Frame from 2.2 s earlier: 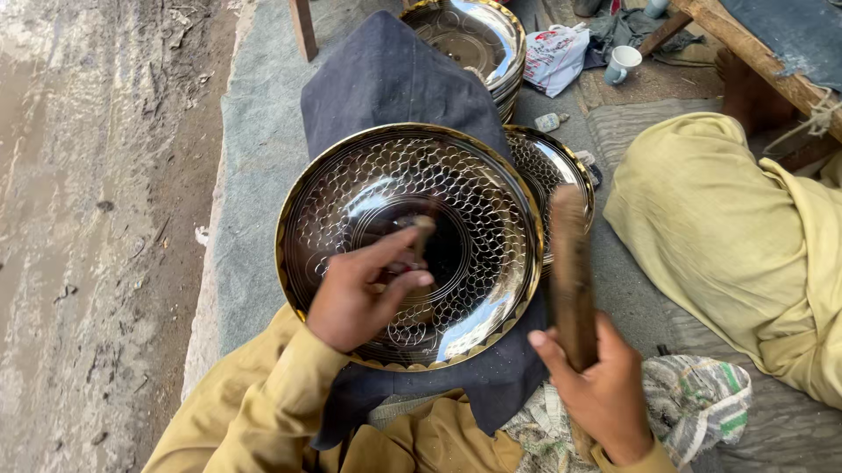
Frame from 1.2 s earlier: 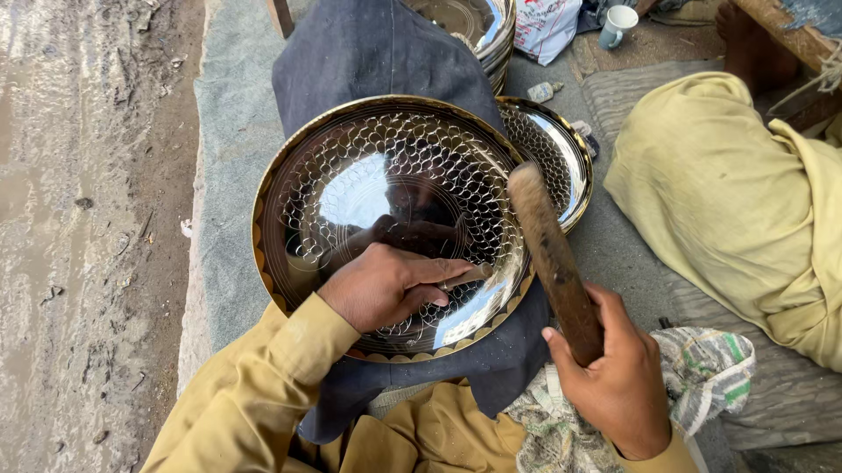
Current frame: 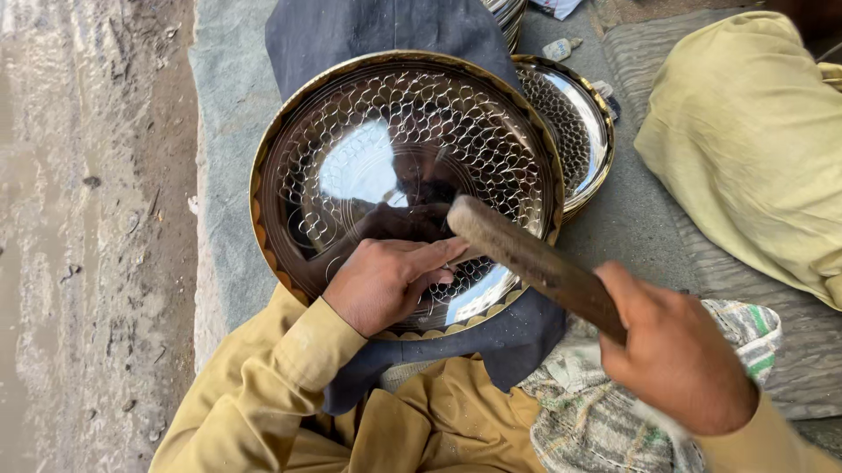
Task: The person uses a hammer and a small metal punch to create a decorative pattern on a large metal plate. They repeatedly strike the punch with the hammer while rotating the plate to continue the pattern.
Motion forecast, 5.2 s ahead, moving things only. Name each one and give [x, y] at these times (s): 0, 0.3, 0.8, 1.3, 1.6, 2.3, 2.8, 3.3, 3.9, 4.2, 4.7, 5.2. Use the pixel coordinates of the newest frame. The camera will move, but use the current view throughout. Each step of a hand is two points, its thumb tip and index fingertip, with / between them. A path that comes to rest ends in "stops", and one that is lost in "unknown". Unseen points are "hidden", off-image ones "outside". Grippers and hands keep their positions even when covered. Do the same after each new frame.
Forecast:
large patterned metal plate: [407, 194] [403, 192] [403, 187] [404, 191] [408, 178] [399, 177] [408, 180] [409, 183] [407, 189] [406, 182] stops
wooden stick hammer: [579, 289] [553, 215] [551, 216] [593, 346] [572, 306] [577, 213] [561, 231] [568, 328] [569, 302] [553, 239] [544, 202] [573, 259]
small metal punch: [457, 259] [404, 246] [448, 242] [483, 280] [460, 253] [436, 249] [419, 246] [438, 256] [460, 268] [416, 262] [419, 247] [439, 254]
left hand: [446, 274]/[465, 241] [421, 265]/[413, 230] [437, 272]/[448, 232] [445, 288]/[488, 267] [447, 277]/[464, 242] [414, 268]/[394, 263] [435, 269]/[428, 241] [456, 288]/[471, 257] [449, 290]/[466, 256] [426, 275]/[422, 259] [430, 278]/[421, 251] [443, 283]/[444, 240]
right hand: [595, 322]/[596, 288] [570, 251]/[569, 198] [603, 253]/[587, 208] [573, 349]/[602, 321] [584, 330]/[587, 293] [543, 238]/[529, 200] [603, 266]/[588, 203] [586, 365]/[591, 314] [571, 334]/[584, 296] [579, 258]/[548, 212] [578, 213]/[546, 163] [623, 303]/[599, 261]

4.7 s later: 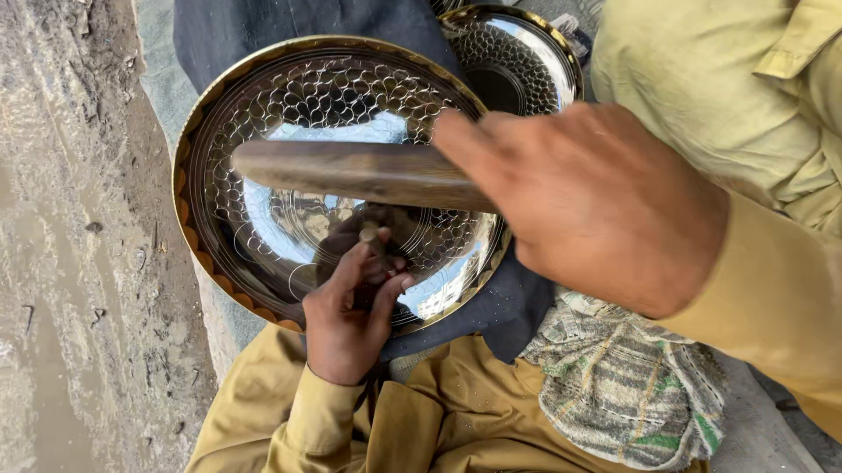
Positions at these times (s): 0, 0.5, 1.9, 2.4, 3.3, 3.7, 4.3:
wooden stick hammer: [480, 180] [546, 225] [456, 182] [538, 209] [566, 343] [543, 322] [512, 234]
small metal punch: [378, 251] [401, 252] [353, 265] [403, 254] [460, 305] [441, 287] [402, 253]
left hand: [399, 279]/[380, 255] [413, 281]/[403, 237] [392, 287]/[369, 261] [415, 284]/[407, 237] [427, 318]/[464, 296] [423, 307]/[454, 272] [401, 290]/[396, 244]
right hand: [523, 184]/[471, 136] [609, 262]/[575, 220] [518, 208]/[471, 160] [584, 256]/[562, 187] [546, 353]/[573, 327] [552, 357]/[556, 321] [536, 270]/[533, 229]

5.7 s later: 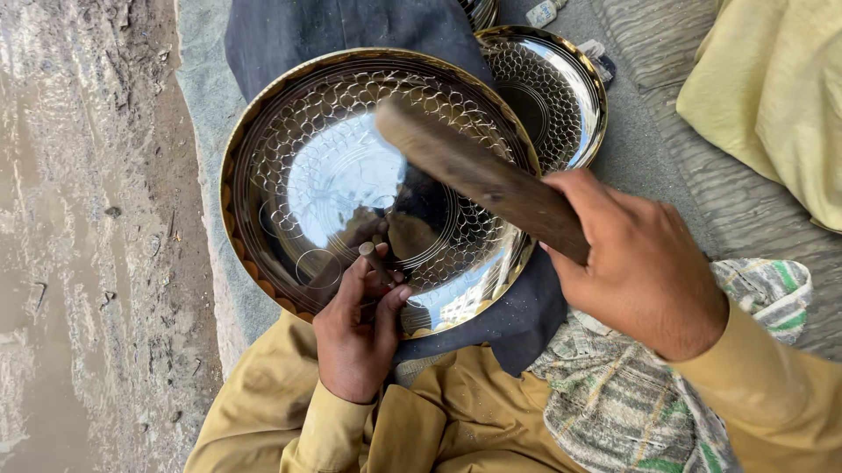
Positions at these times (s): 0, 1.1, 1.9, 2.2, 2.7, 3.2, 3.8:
wooden stick hammer: [529, 204] [554, 197] [583, 355] [569, 275] [460, 187] [475, 174] [548, 275]
small metal punch: [376, 264] [375, 268] [462, 296] [383, 260] [376, 254] [359, 258] [429, 265]
left hand: [401, 291]/[375, 248] [401, 285]/[370, 263] [431, 314]/[466, 282] [404, 294]/[389, 248] [396, 287]/[377, 248] [394, 282]/[350, 247] [423, 294]/[427, 246]
right hand: [546, 246]/[546, 193] [534, 213]/[498, 177] [551, 351]/[581, 334] [560, 319]/[585, 295] [507, 214]/[489, 181] [490, 198]/[450, 134] [563, 310]/[566, 279]

